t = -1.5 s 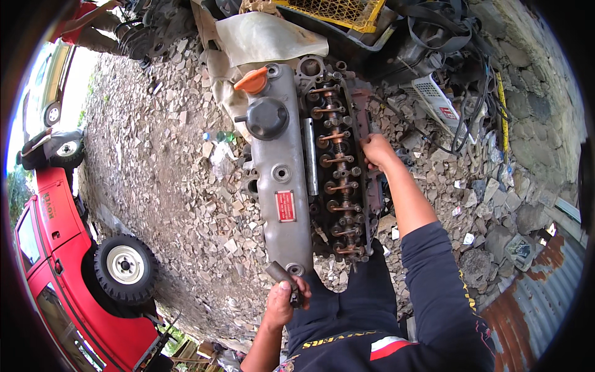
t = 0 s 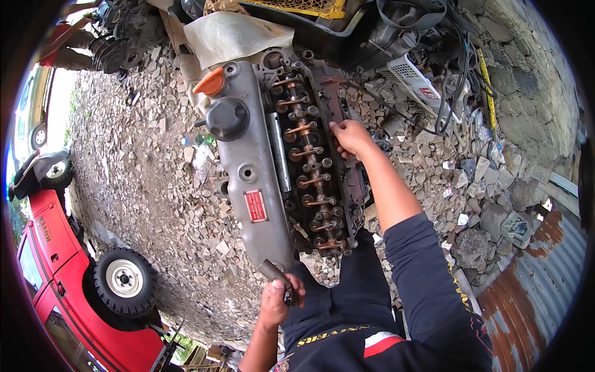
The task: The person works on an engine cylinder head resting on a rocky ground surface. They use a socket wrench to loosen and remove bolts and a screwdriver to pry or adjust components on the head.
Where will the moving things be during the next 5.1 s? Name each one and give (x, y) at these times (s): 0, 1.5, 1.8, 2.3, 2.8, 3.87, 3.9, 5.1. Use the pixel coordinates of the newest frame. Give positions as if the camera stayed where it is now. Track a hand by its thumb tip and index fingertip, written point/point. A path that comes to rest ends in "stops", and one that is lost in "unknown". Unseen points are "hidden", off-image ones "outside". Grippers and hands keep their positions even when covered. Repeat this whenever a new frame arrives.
short dark metal socket: (271, 272) (276, 271) (275, 265) (314, 231) (341, 96) hidden hidden hidden
screwdriver with dark handle: (288, 294) (294, 293) (293, 289) (336, 267) (359, 152) (336, 132) stops
spark plug: hidden (345, 128) (305, 206) hidden hidden (301, 229) stops
left hand: (275, 280)/(296, 287) (280, 282)/(302, 289) (281, 273)/(301, 281) (323, 240)/(343, 241) (359, 186)/(341, 166) (284, 230)/(289, 225) (282, 230)/(287, 224) (246, 236)/(248, 235)
right hand: (332, 131)/(334, 132) (347, 129)/(351, 128) (312, 215)/(319, 213) (331, 244)/(326, 227) (352, 95)/(349, 106) (325, 86)/(330, 94) (326, 87)/(330, 98) (333, 84)/(336, 99)

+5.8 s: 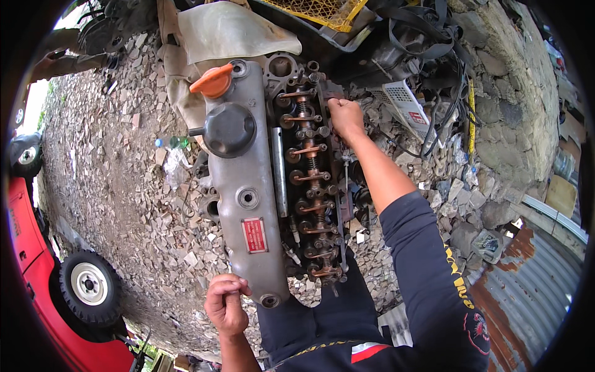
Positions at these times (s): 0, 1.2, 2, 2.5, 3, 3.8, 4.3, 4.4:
short dark metal socket: hidden (337, 114) (326, 105) hidden hidden (333, 111) (301, 208) (275, 220)
screwdriver with dark handle: (347, 165) (350, 153) (347, 156) (353, 153) (348, 145) (383, 144) (332, 235) (320, 253)
left hand: (232, 284)/(236, 286) (344, 258)/(352, 242) (339, 180)/(330, 161) (345, 174)/(328, 156) (346, 172)/(337, 166) (372, 213)/(368, 216) (283, 222)/(314, 207) (269, 232)/(301, 225)
right hand: (333, 100)/(332, 110) (341, 110)/(337, 111) (320, 105)/(321, 112) (320, 101)/(322, 113) (326, 100)/(326, 112) (346, 100)/(346, 111) (345, 209)/(337, 195) (355, 127)/(349, 138)

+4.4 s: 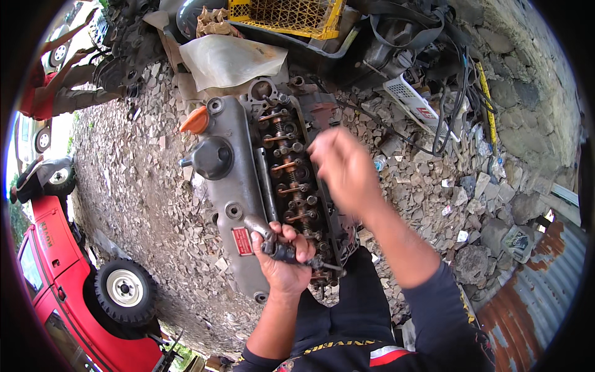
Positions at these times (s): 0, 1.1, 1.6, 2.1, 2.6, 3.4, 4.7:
short dark metal socket: (257, 225) (280, 303) (290, 301) (286, 297) (299, 298) (312, 296) (299, 296)
screwdriver with dark handle: (296, 256) (293, 322) (301, 317) (297, 315) (307, 318) hidden (303, 315)
left hand: (251, 235)/(280, 230) (284, 314)/(294, 317) (294, 311)/(303, 314) (289, 309)/(301, 314) (301, 310)/(311, 314) (312, 311)/(318, 311) (301, 305)/(311, 309)
right hand: (322, 140)/(324, 149) (309, 115)/(315, 133) (313, 126)/(316, 134) (312, 118)/(318, 120) (316, 119)/(320, 123) (326, 112)/(330, 126) (320, 109)/(325, 122)

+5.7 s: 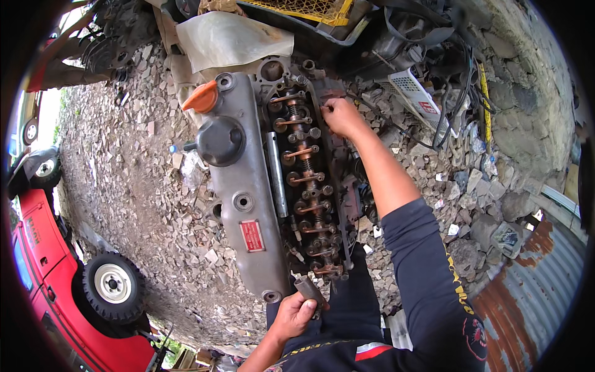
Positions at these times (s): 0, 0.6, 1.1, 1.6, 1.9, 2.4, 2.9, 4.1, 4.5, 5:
short dark metal socket: (309, 290) (306, 291) (308, 289) (304, 288) (239, 261) (160, 240) (195, 265) (219, 309) (190, 304) (158, 298)
screwdriver with dark handle: (318, 312) (315, 314) (318, 311) (315, 310) (263, 297) (205, 261) (232, 297) (252, 333) (216, 325) (179, 326)
long silver tube wrench: (277, 175) (277, 175) (277, 175) (277, 175) (277, 175) (277, 175) (277, 175) (277, 175) (287, 153) (271, 247)
left hand: (312, 300)/(322, 304) (310, 302)/(319, 304) (312, 301)/(322, 303) (308, 300)/(317, 299) (229, 280)/(267, 278) (154, 234)/(163, 227) (187, 276)/(204, 265) (216, 313)/(236, 312) (188, 308)/(204, 306) (159, 301)/(176, 306)
right hand: (321, 109)/(324, 114) (323, 107)/(327, 107) (319, 102)/(326, 113) (318, 104)/(326, 111) (318, 104)/(325, 116) (319, 105)/(325, 113) (319, 111)/(324, 110) (300, 246)/(303, 235) (301, 189)/(302, 196) (292, 262)/(295, 263)

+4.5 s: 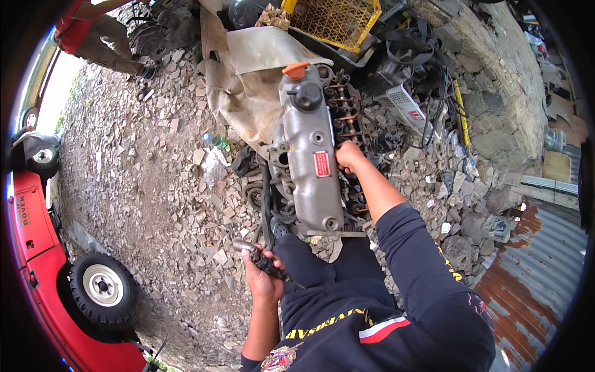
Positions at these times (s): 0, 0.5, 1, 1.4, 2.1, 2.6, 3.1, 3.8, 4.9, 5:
short dark metal socket: (244, 246) (218, 228) (331, 230) (318, 308) (273, 353) hidden hidden (192, 341) (173, 317) (169, 325)
screwdriver with dark handle: (271, 269) (236, 262) (328, 275) (307, 348) outside outside outside outside outside outside
long silver tube wrench: (331, 126) (347, 156) (345, 250) (333, 319) (300, 366) (245, 365) (224, 368) (218, 371) (230, 345) (225, 356)
left hand: (241, 251)/(259, 248) (219, 231)/(240, 234) (328, 241)/(349, 249) (321, 318)/(334, 314) (273, 369)/(288, 353) (225, 351)/(225, 343) (200, 356)/(208, 345) (195, 358)/(202, 348) (216, 333)/(254, 331) (210, 343)/(255, 343)
right hand: (336, 156)/(337, 162) (353, 177)/(353, 184) (338, 296)/(354, 278) (314, 348)/(317, 337) outside/(274, 366) outside/(284, 370) outside outside outside outside

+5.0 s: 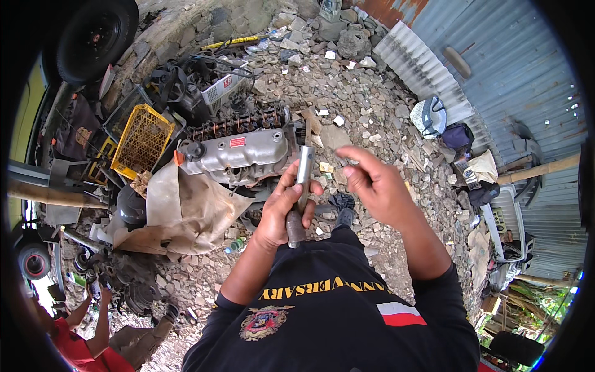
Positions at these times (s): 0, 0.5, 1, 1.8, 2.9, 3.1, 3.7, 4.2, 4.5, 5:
short dark metal socket: (296, 229) (299, 231) (290, 227) (269, 204) (294, 132) (299, 117) (269, 92) hidden hidden hidden
screwdriver with dark handle: (346, 164) (331, 172) (321, 174) (379, 173) (322, 119) (309, 111) (287, 124) (287, 127) (287, 127) (260, 112)
long silver tube wrench: (303, 175) (305, 178) (299, 181) (335, 171) (319, 142) (316, 141) (288, 131) (295, 127) (294, 126) (270, 100)
left hand: (298, 187)/(302, 159) (303, 194)/(301, 161) (294, 193)/(292, 164) (259, 188)/(258, 188) (319, 134)/(302, 126) (317, 129)/(312, 126) (288, 121)/(287, 125) (290, 123)/(287, 130) (289, 120)/(285, 130) (284, 97)/(267, 111)
right hand: (347, 170)/(342, 149) (335, 181)/(328, 169) (329, 180)/(323, 175) (359, 146)/(359, 152) (319, 125)/(322, 126) (294, 107)/(293, 115) (268, 86)/(271, 90) (237, 144)/(241, 147) (238, 146)/(239, 150) (271, 93)/(267, 95)

